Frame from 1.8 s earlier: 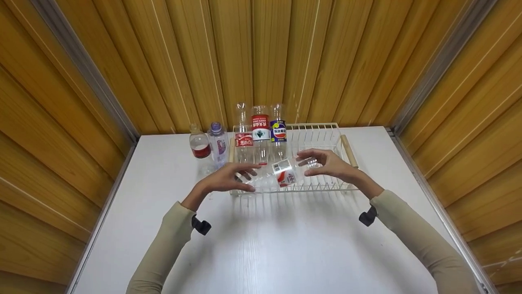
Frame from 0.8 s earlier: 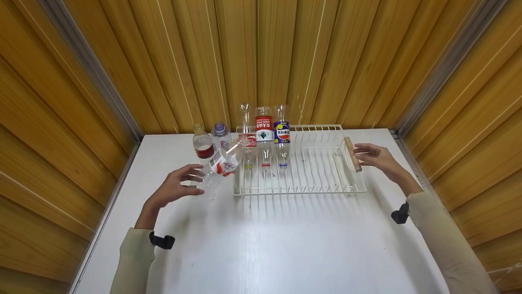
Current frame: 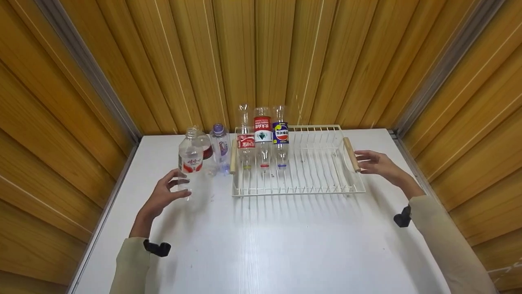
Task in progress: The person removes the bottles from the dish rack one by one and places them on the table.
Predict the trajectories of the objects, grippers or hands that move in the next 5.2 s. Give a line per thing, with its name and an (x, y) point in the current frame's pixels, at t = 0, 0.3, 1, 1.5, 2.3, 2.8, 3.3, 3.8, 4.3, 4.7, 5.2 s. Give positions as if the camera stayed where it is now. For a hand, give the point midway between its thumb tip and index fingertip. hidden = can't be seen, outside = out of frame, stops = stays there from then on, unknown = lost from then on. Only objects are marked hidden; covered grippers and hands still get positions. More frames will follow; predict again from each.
clear bottle with white and red label: (191, 163) (178, 158) (183, 164) (186, 165) (187, 159) stops
left hand: (193, 185) (185, 176) (187, 177) (192, 177) (192, 172) (186, 179) (199, 189) (229, 178) (241, 178) stops
right hand: (361, 162) (360, 163) (358, 163) (359, 163) (359, 163) (359, 163) (359, 163) (359, 165) (358, 164) (358, 161) (338, 146)

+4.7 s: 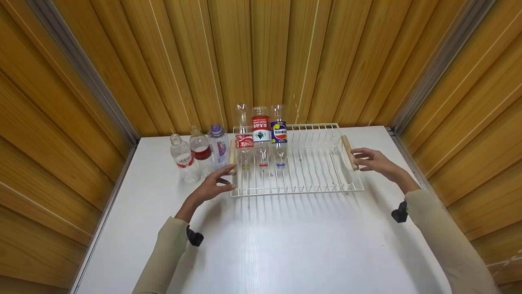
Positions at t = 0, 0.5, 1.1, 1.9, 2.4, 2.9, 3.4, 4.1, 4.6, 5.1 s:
Pepsi bottle with blue label: (279, 137) (279, 137) (279, 137) (279, 137) (284, 133) (300, 128) (305, 129) (292, 146) (290, 161) (293, 165)
right hand: (357, 159) (337, 144) (300, 148) (286, 148) (293, 146) (309, 143) (315, 146) (315, 149) (313, 156) (317, 158)

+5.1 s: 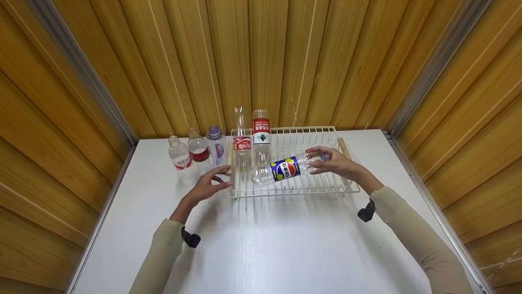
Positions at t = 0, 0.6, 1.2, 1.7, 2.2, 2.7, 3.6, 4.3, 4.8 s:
Pepsi bottle with blue label: (290, 167) (278, 173) (277, 181) (252, 178) (219, 170) (181, 171) (157, 175) (159, 168) (163, 166)
left hand: (235, 178) (263, 179) (267, 191) (245, 188) (217, 181) (189, 182) (163, 186) (166, 181) (168, 180)
right hand: (313, 161) (303, 165) (300, 169) (324, 160) (353, 154) (358, 159) (355, 165) stops

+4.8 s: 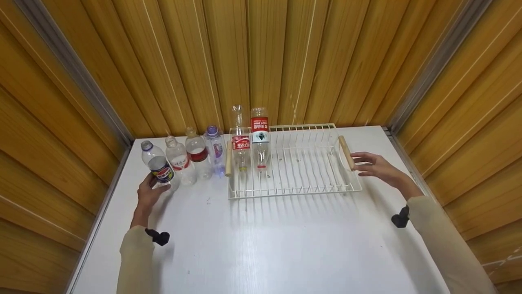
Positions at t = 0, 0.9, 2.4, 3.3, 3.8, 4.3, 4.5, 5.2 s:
Nongfu Spring bottle with green mountain logo: (260, 138) (260, 138) (260, 138) (260, 138) (260, 138) (259, 136) (264, 134) (289, 129)
left hand: (166, 181) (180, 195) (237, 185) stops
right hand: (357, 165) (357, 164) (355, 148) (285, 146) (272, 150) (266, 149) (267, 148) (292, 146)

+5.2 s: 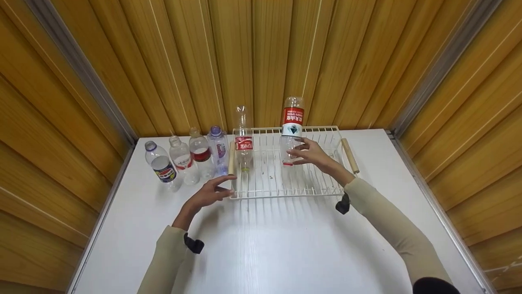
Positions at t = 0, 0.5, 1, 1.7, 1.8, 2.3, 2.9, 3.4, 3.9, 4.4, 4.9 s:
Nongfu Spring bottle with green mountain logo: (292, 131) (295, 137) (290, 140) (282, 164) (283, 166) (286, 171) (278, 180) (277, 187) (255, 182) (212, 172) (166, 168)
left hand: (239, 188) (239, 188) (239, 187) (239, 187) (239, 187) (234, 182) (257, 185) (265, 194) (243, 191) (205, 186) (176, 184)
right hand: (295, 148) (301, 157) (305, 158) (309, 165) (309, 167) (311, 171) (304, 179) (304, 183) (323, 176) (352, 161) (360, 161)

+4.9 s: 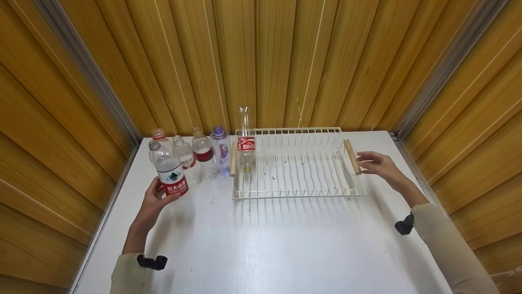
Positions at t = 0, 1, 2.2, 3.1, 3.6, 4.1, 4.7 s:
Nongfu Spring bottle with green mountain logo: (169, 167) (147, 183) (148, 181) stops
left hand: (179, 183) (157, 196) (154, 193) (154, 198) (181, 204) (223, 189) (241, 181)
right hand: (363, 162) (362, 169) stops

